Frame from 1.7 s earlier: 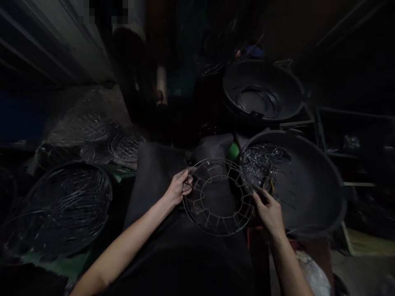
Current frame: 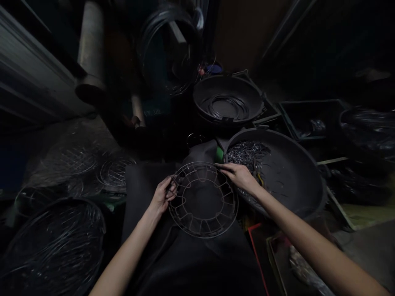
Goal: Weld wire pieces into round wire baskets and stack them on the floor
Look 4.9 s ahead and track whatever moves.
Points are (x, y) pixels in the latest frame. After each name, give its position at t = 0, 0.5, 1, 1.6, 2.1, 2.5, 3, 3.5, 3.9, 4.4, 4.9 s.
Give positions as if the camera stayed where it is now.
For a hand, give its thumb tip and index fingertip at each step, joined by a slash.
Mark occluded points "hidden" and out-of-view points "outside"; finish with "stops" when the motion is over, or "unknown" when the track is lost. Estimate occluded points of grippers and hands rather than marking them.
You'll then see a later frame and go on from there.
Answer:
round wire basket: (203, 200) (200, 196) (201, 202) (200, 175) (196, 180) (195, 173) (207, 144) (203, 156) (191, 198) (197, 220) (200, 228)
left hand: (174, 178)/(177, 179) (169, 182)/(169, 184) (171, 186)/(171, 187) (165, 166)/(166, 170) (165, 170)/(167, 172) (161, 167)/(164, 169) (163, 151)/(165, 151) (160, 161)/(164, 160) (152, 188)/(151, 197) (157, 196)/(157, 202) (162, 201)/(161, 202)
right hand: (221, 169)/(214, 165) (227, 181)/(219, 175) (231, 195)/(224, 186) (237, 178)/(233, 169) (223, 190)/(222, 178) (229, 183)/(231, 174) (229, 191)/(228, 179) (220, 196)/(223, 186) (204, 248)/(200, 248) (244, 243)/(245, 224) (248, 237)/(237, 219)

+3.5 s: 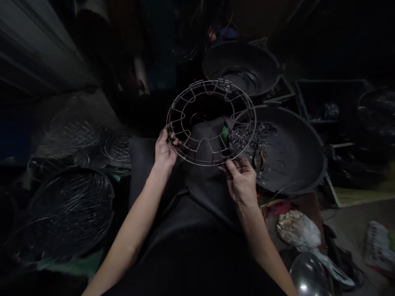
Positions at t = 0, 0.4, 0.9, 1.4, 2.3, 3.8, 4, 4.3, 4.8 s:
round wire basket: (211, 123) (195, 166) (200, 184) (203, 189) (172, 153) (180, 144) (179, 146) (176, 147) (172, 139)
short bent wire piece: hidden hidden hidden hidden hidden hidden (248, 142) (222, 150) (176, 133)
left hand: (166, 128)/(170, 126) (158, 155)/(157, 162) (162, 162)/(162, 167) (167, 165)/(166, 167) (141, 148)/(145, 143) (180, 157)/(175, 129) (179, 158)/(176, 131) (172, 161)/(166, 134) (165, 150)/(163, 130)
right hand: (225, 160)/(228, 153) (205, 206)/(201, 207) (243, 202)/(245, 188) (247, 196)/(238, 184) (205, 147)/(201, 139) (249, 141)/(253, 140) (246, 140)/(249, 138) (220, 149)/(222, 151) (173, 135)/(176, 140)

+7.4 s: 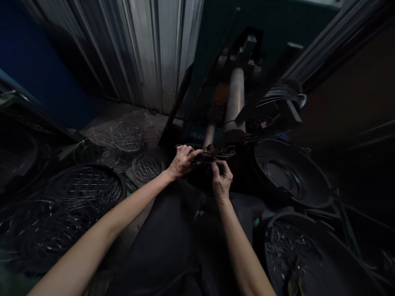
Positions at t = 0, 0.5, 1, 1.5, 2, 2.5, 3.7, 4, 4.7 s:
round wire basket: (210, 155) (207, 157) (212, 181) (218, 184) (217, 194) (220, 183) (207, 164) stops
short bent wire piece: hidden hidden hidden (250, 212) (223, 187) (223, 178) (214, 160) (214, 157) hidden
left hand: (201, 162)/(202, 150) (190, 162)/(190, 147) (193, 187)/(195, 172) (203, 190)/(209, 173) (208, 204)/(220, 186) (205, 188)/(216, 172) (199, 170)/(205, 156) (201, 167)/(206, 152) (192, 166)/(193, 145)
right hand: (214, 164)/(212, 166) (267, 205)/(267, 199) (274, 251)/(275, 256) (255, 219)/(248, 215) (222, 192)/(221, 194) (223, 181)/(222, 184) (214, 164)/(214, 168) (214, 161)/(214, 165) (259, 204)/(260, 200)

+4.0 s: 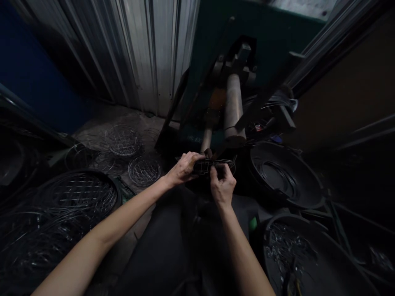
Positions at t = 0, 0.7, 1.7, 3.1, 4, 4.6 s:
round wire basket: (207, 166) (206, 167) (221, 207) (204, 174) (205, 168) (205, 166)
left hand: (199, 173)/(204, 158) (191, 172)/(191, 150) (205, 211)/(205, 183) (201, 181)/(207, 168) (202, 175)/(207, 161) (202, 172)/(206, 159)
right hand: (213, 166)/(213, 170) (259, 209)/(259, 204) (273, 267)/(270, 263) (213, 174)/(213, 177) (213, 166)/(212, 167) (213, 165)/(212, 166)

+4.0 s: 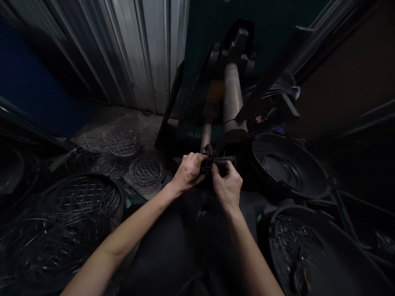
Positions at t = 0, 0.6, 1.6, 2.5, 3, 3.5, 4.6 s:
round wire basket: (206, 164) (205, 163) (206, 173) (218, 201) (223, 203) (230, 206) (206, 175)
left hand: (203, 172)/(207, 157) (203, 169)/(206, 155) (188, 184)/(189, 162) (197, 201)/(202, 177) unknown

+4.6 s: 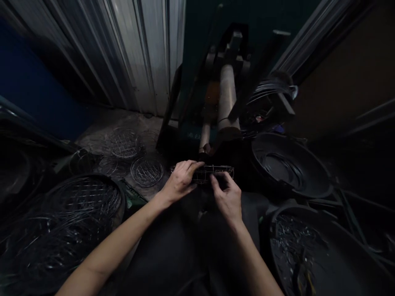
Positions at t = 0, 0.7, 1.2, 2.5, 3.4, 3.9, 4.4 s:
round wire basket: (204, 174) (204, 164) (205, 162) (216, 199) (211, 202) (218, 209) (215, 210)
short bent wire piece: (213, 170) (211, 160) (211, 161) hidden hidden hidden hidden
left hand: (195, 182)/(204, 164) (196, 171)/(202, 154) (195, 167)/(203, 153) (199, 200)/(202, 182) (195, 204)/(196, 184) (204, 214)/(213, 183) (196, 207)/(203, 184)
right hand: (213, 176)/(212, 179) (210, 165)/(210, 168) (211, 165)/(210, 167) (237, 209)/(236, 215) (269, 248)/(271, 246) (293, 266)/(286, 261) unknown

